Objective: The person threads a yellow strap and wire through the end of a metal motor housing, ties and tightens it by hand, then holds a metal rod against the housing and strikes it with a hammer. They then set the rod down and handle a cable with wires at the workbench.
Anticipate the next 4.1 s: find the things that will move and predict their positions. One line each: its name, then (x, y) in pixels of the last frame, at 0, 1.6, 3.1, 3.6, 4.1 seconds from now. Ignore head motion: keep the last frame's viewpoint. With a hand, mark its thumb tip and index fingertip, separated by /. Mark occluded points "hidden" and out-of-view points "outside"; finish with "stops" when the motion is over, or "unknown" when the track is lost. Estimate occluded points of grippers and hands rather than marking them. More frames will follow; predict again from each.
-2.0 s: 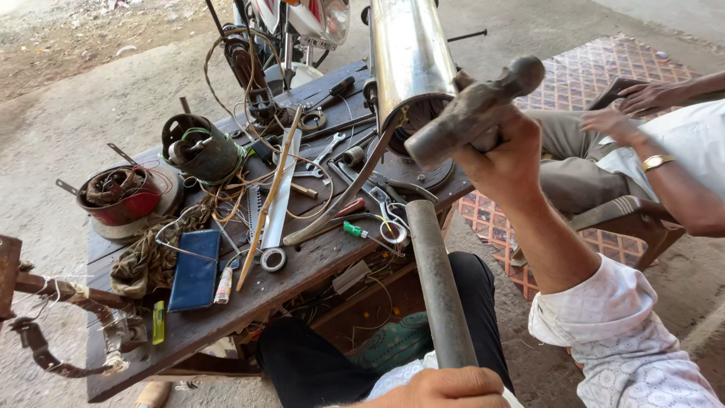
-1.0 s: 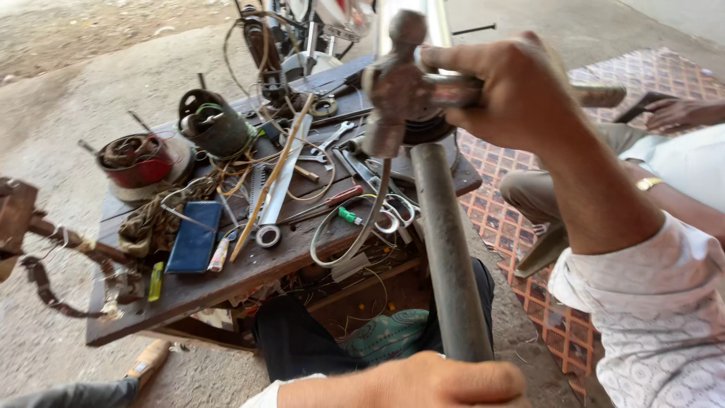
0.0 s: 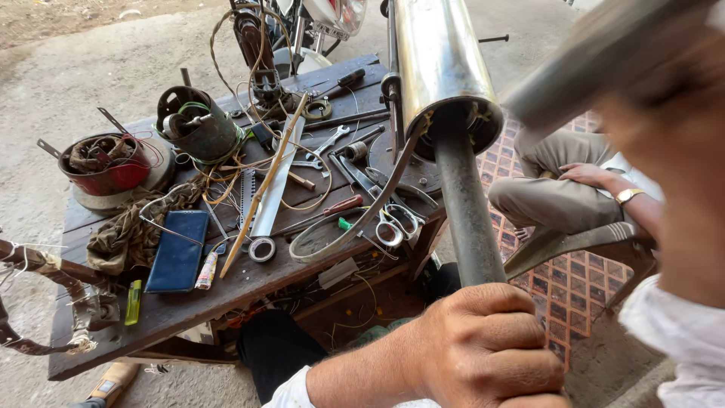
ball-peen hammer: (617, 51) (450, 104) (570, 144) (495, 132) (429, 109)
dark metal rod: (471, 232) (475, 288) (443, 262) hidden hidden
shiny cylindrical motor housing: (442, 62) (436, 51) (422, 57) (416, 67) (409, 55)
left hand: (551, 388)/(536, 384) outside (492, 406)/outside unknown
right hand: (557, 128)/(572, 126) (486, 123)/(491, 93) (481, 161)/(513, 129) (441, 145)/(456, 152) (470, 129)/(461, 93)

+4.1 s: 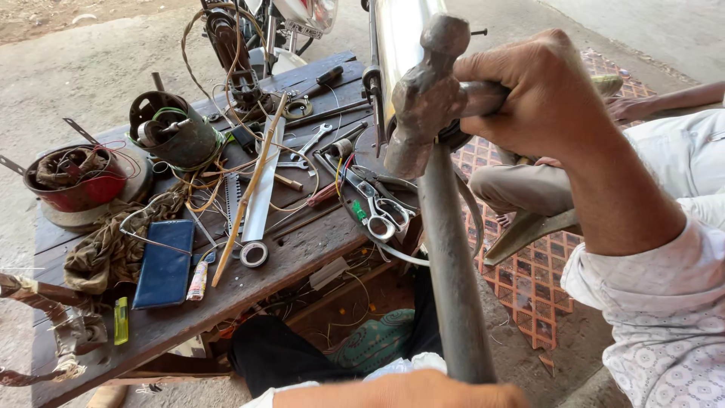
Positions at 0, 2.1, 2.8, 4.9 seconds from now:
ball-peen hammer: (428, 97) (439, 116) (496, 58) (436, 116)
dark metal rod: hidden (439, 309) (450, 236) (485, 291)
shiny cylindrical motor housing: (406, 45) (408, 70) (407, 54) (410, 91)
right hand: (468, 115)/(459, 80) (456, 129)/(467, 113) (532, 85)/(547, 60) (478, 114)/(463, 88)

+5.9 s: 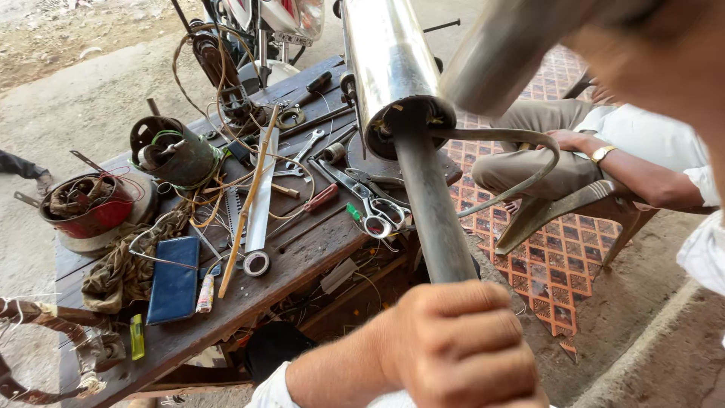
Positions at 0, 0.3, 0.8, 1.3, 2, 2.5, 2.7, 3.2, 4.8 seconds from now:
ball-peen hammer: (521, 34) (425, 107) (433, 118) (565, 80) (359, 128) (334, 149) (334, 136) (627, 20) (454, 105)
dark metal rod: (439, 227) (435, 228) (448, 251) (438, 304) (430, 294) (445, 265) (450, 255) (418, 224) (447, 267)
shiny cylindrical motor housing: (391, 62) (391, 62) (391, 62) (391, 62) (378, 38) (363, 30) (361, 27) (369, 58) (377, 49)
left hand: (522, 370)/(505, 370) (542, 385)/(486, 366) outside/(504, 390) outside outside unknown
right hand: (538, 77)/(541, 23) (512, 100)/(502, 60) (529, 119)/(521, 87) (483, 126)/(498, 124) (423, 120)/(399, 101) (399, 128)/(396, 117) (393, 133)/(395, 106) (523, 132)/(532, 105) (437, 136)/(438, 125)

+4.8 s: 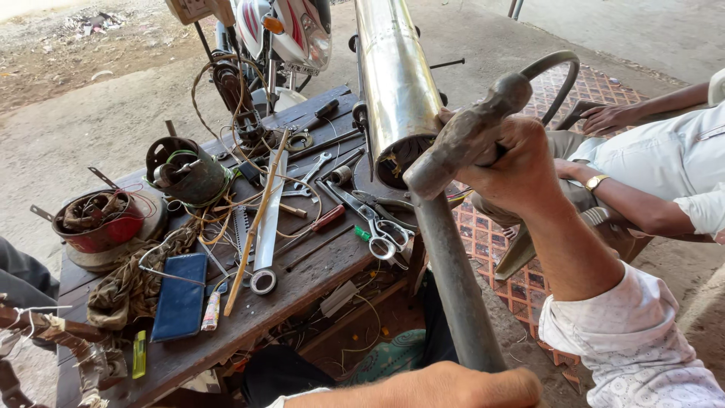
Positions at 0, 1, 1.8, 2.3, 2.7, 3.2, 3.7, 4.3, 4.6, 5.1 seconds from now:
ball-peen hammer: (467, 136) (409, 156) (418, 148) (602, 67) (469, 149) (688, 103) (647, 92) (500, 150) (486, 143) (406, 136)
dark metal rod: (459, 289) (408, 270) (465, 289) (464, 237) (474, 247) (426, 293) (453, 249) (435, 242) (428, 257) (439, 265)
shiny cylindrical motor housing: (399, 85) (414, 58) (416, 70) (426, 91) (426, 91) (426, 91) (426, 91) (410, 85) (407, 84) (408, 62)
left hand: outside (465, 375)/(469, 365) outside (545, 386)/(517, 382) (570, 396)/(534, 375) outside outside/(498, 394) (509, 362)/(498, 365) (461, 380)/(475, 371) (464, 402)/(492, 377)
right hand: (450, 163)/(452, 153) (440, 169)/(438, 130) (459, 146)/(445, 119) (568, 109)/(570, 89) (531, 135)/(533, 112) (621, 130)/(625, 126) (606, 112)/(594, 105) (440, 183)/(454, 145) (443, 157)/(451, 142) (449, 138)/(439, 116)

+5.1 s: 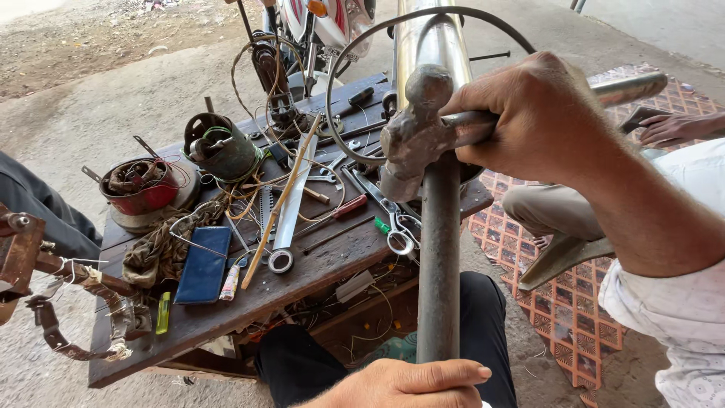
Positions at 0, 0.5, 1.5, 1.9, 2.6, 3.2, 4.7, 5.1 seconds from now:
ball-peen hammer: (417, 134) (630, 97) (408, 352) (392, 291) (343, 225) (327, 206) hidden hidden
dark metal rod: (439, 272) (429, 246) (278, 395) (289, 381) (285, 362) (292, 323) (286, 305) (258, 248)
shiny cylindrical motor housing: (431, 54) (434, 92) stops
left hand: outside/(478, 396) (446, 387)/(456, 380) outside (256, 386)/(268, 389) (274, 339)/(277, 352) (293, 305)/(295, 315) (286, 305)/(304, 287) (240, 242)/(242, 251)
right hand: (463, 140)/(454, 115) (522, 128)/(536, 88) (424, 369)/(422, 340) (409, 304)/(408, 281) (366, 221)/(350, 207) (349, 204)/(347, 184) unknown

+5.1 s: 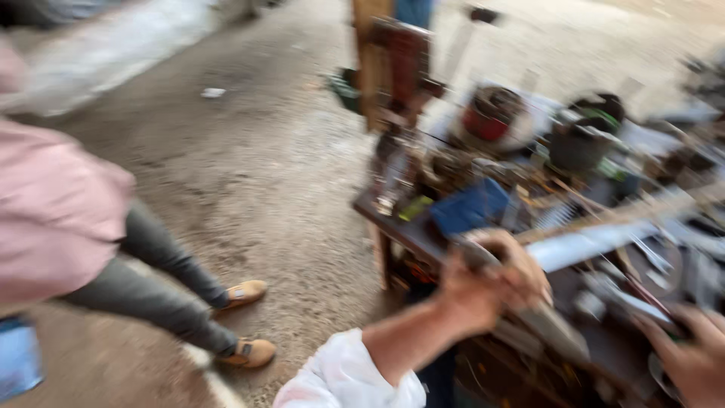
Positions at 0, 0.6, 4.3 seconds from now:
ball-peen hammer: hidden (657, 321) (567, 346)
dark metal rod: (523, 297) (653, 266) (556, 296)
grey cable with coloured wire ends: outside outside (413, 256)
left hand: (518, 277)/(507, 279) (682, 348)/(675, 327) (282, 260)/(291, 260)

